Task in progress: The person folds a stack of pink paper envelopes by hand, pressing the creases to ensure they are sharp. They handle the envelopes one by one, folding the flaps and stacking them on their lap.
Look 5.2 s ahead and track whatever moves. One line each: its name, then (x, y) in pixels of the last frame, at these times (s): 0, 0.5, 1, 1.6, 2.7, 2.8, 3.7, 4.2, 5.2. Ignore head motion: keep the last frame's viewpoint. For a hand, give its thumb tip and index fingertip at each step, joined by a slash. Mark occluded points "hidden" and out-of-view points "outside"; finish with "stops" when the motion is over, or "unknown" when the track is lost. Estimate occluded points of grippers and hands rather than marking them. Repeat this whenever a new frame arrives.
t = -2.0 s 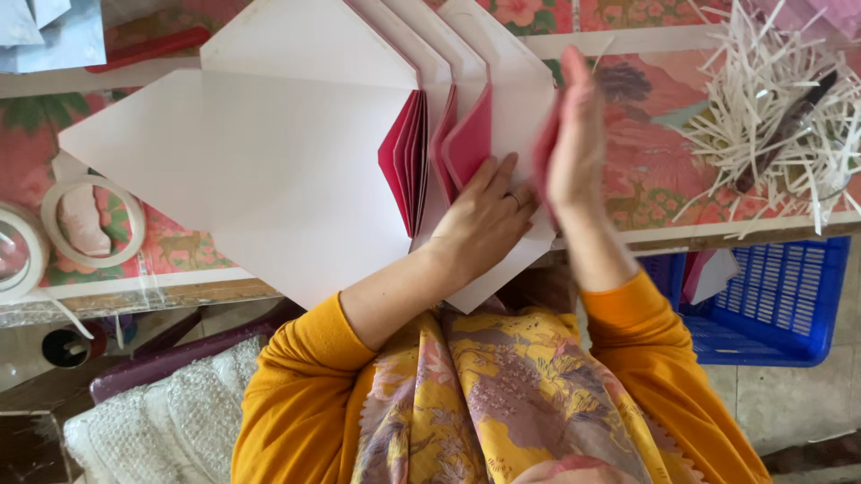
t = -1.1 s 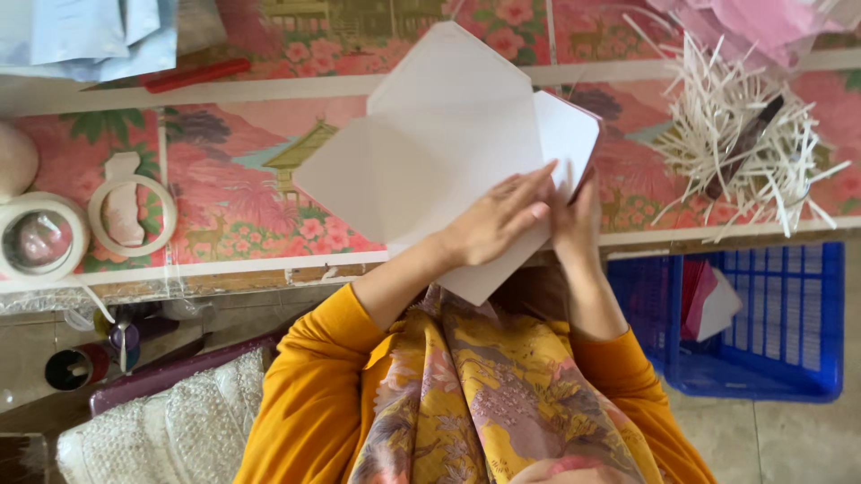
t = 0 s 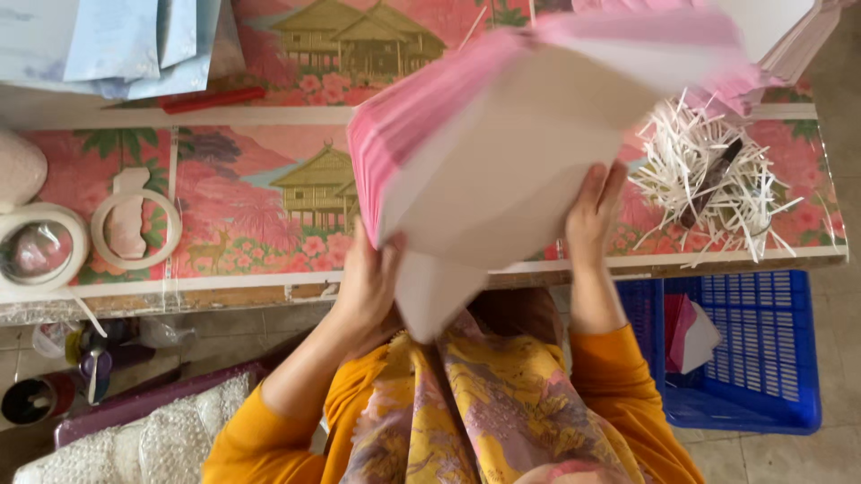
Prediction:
stack of white and pink envelope blanks: (511, 164) (479, 193) (472, 194) (468, 191) (433, 188) (436, 187) (467, 190) (467, 194) (458, 196)
left hand: (404, 236)/(377, 214) (527, 229)/(541, 204) (523, 220)/(534, 189) (517, 225)/(539, 217) (451, 152)/(444, 106) (485, 175)/(476, 145) (522, 236)/(539, 211) (510, 219)/(521, 206) (513, 220)/(514, 223)
right hand: (605, 170)/(597, 166) (584, 178)/(606, 165) (627, 171)/(611, 178) (560, 191)/(580, 168) (595, 170)/(574, 154) (567, 202)/(544, 211) (559, 204)/(590, 185) (620, 166)/(600, 164) (550, 193)/(583, 179)

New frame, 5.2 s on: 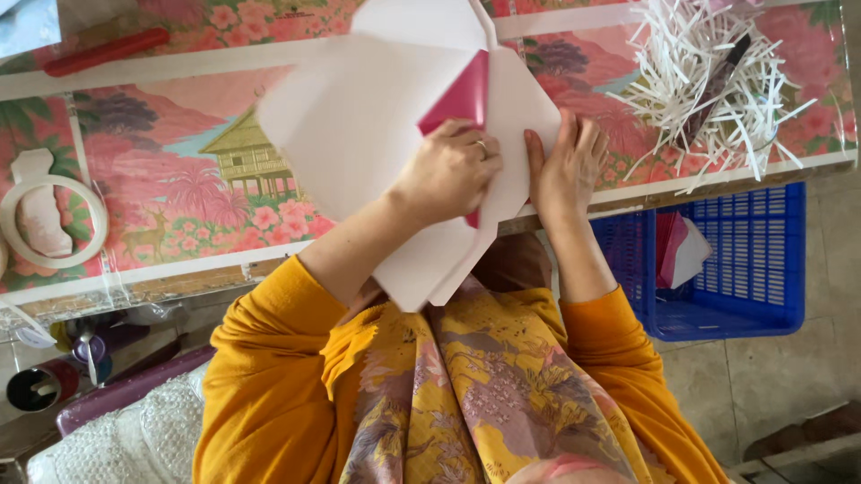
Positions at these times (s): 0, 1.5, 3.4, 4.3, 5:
stack of white and pink envelope blanks: (424, 145) (387, 143) outside stops
left hand: (486, 171)/(488, 174) (476, 166)/(488, 138) (431, 229)/(437, 176) (382, 191)/(357, 130) (352, 194)/(314, 127)
right hand: (527, 132)/(564, 111) (554, 121)/(559, 110) outside unknown

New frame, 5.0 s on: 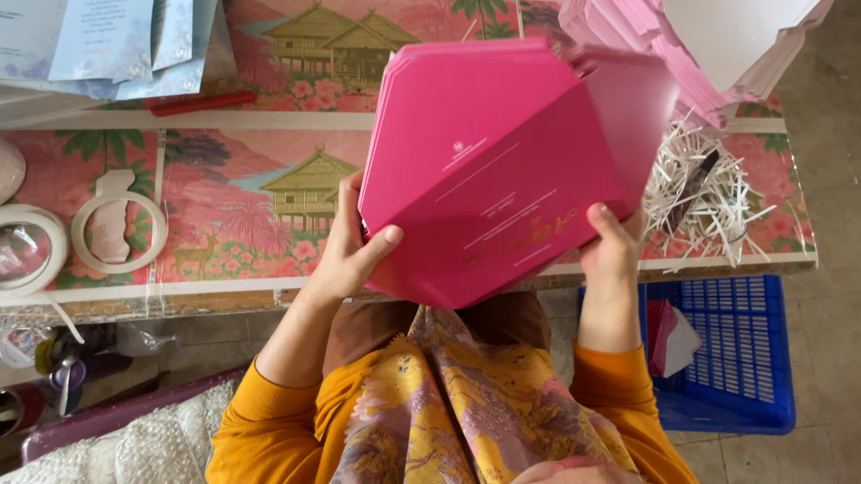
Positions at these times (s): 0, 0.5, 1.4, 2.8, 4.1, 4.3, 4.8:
stack of magenta printed envelope blanks: (504, 175) (523, 206) (535, 223) (423, 280) (494, 276) (506, 274) (498, 283)
left hand: (398, 229)/(374, 174) (420, 270)/(402, 229) (416, 298)/(399, 261) (400, 292)/(372, 227) (501, 375)/(522, 350) (502, 380)/(539, 360) (494, 387)/(512, 368)
right hand: (591, 203)/(626, 170) (593, 227)/(636, 182) (611, 252)/(650, 209) (451, 290)/(444, 239) (512, 280)/(506, 233) (525, 291)/(512, 262) (539, 274)/(527, 267)

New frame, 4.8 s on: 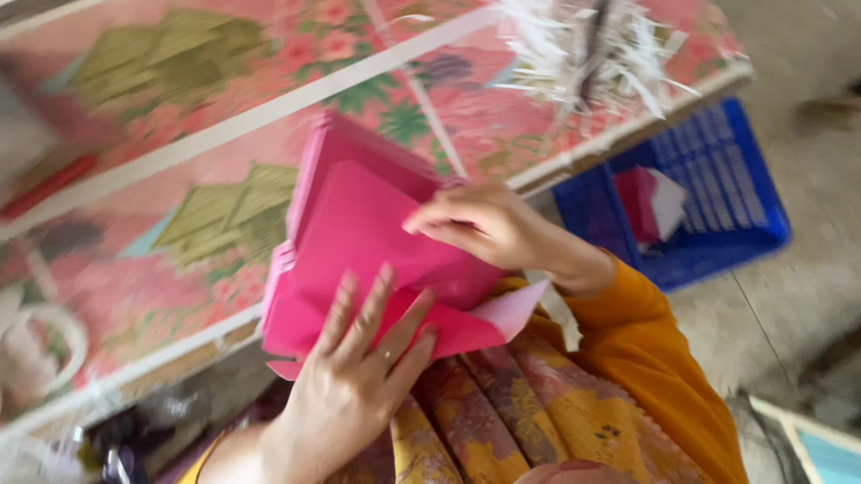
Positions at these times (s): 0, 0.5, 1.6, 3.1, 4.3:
stack of magenta printed envelope blanks: (383, 255) (361, 272) (357, 266) (364, 265) (366, 272)
left hand: (416, 360)/(429, 333) (427, 379)/(404, 381) (429, 379)/(425, 323) (434, 389)/(414, 332) (438, 383)/(437, 324)
right hand: (425, 226)/(411, 224) (411, 240)/(386, 223) (425, 264)/(411, 268) (405, 231)/(389, 213) (468, 237)/(456, 227)

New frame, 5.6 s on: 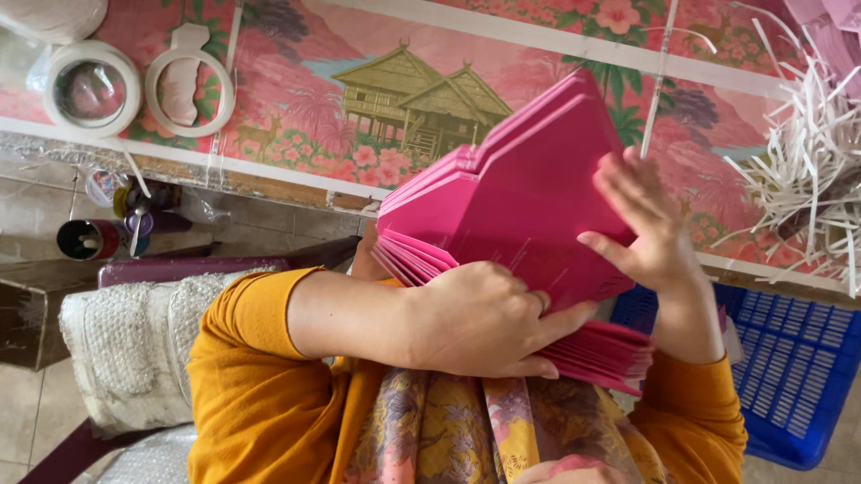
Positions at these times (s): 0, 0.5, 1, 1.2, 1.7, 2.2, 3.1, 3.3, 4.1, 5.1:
left hand: (552, 377)/(591, 312) (550, 375)/(576, 302) (554, 373)/(552, 304) (559, 364)/(579, 293) (558, 369)/(583, 305) (560, 370)/(587, 290) (557, 371)/(583, 297) (561, 375)/(609, 295) (557, 372)/(593, 294) (563, 366)/(604, 281)
right hand: (581, 232)/(600, 177) (571, 232)/(577, 191) (568, 222)/(574, 185) (597, 242)/(574, 235) (638, 246)/(582, 222) (629, 255)/(583, 250) (601, 248)/(577, 242) (574, 221)/(584, 171) (623, 225)/(599, 210) (569, 210)/(581, 160)

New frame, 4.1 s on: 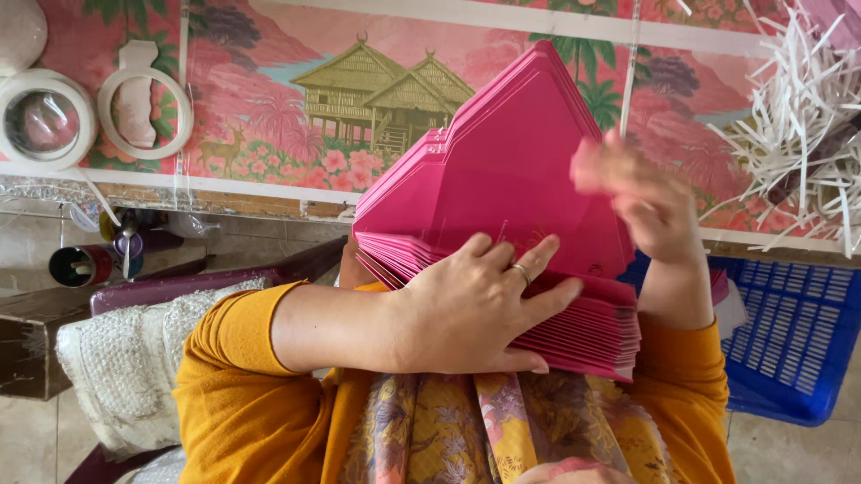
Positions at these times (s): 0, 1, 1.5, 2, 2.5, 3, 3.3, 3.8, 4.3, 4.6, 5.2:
stack of magenta printed envelope blanks: (502, 222) (499, 219) (500, 230) (502, 233) (500, 231) (496, 233) (494, 227) (495, 234) stops
left hand: (545, 369)/(576, 287) (551, 363)/(586, 273) (551, 331)/(516, 282) (544, 290)/(532, 261) (550, 288)/(520, 258) (547, 299)/(552, 236) (550, 301)/(555, 259) (545, 318)/(561, 270) (544, 320)/(544, 273) (547, 318)/(556, 273) (542, 321)/(532, 281)
right hand: (603, 211)/(578, 196) (550, 196)/(557, 143) (550, 192)/(549, 162) (537, 201)/(540, 148) (547, 196)/(545, 139) (538, 197)/(538, 141) (602, 210)/(570, 209) (577, 172)/(561, 161) (585, 172)/(600, 190) (599, 222)/(626, 234) (543, 198)/(541, 158)

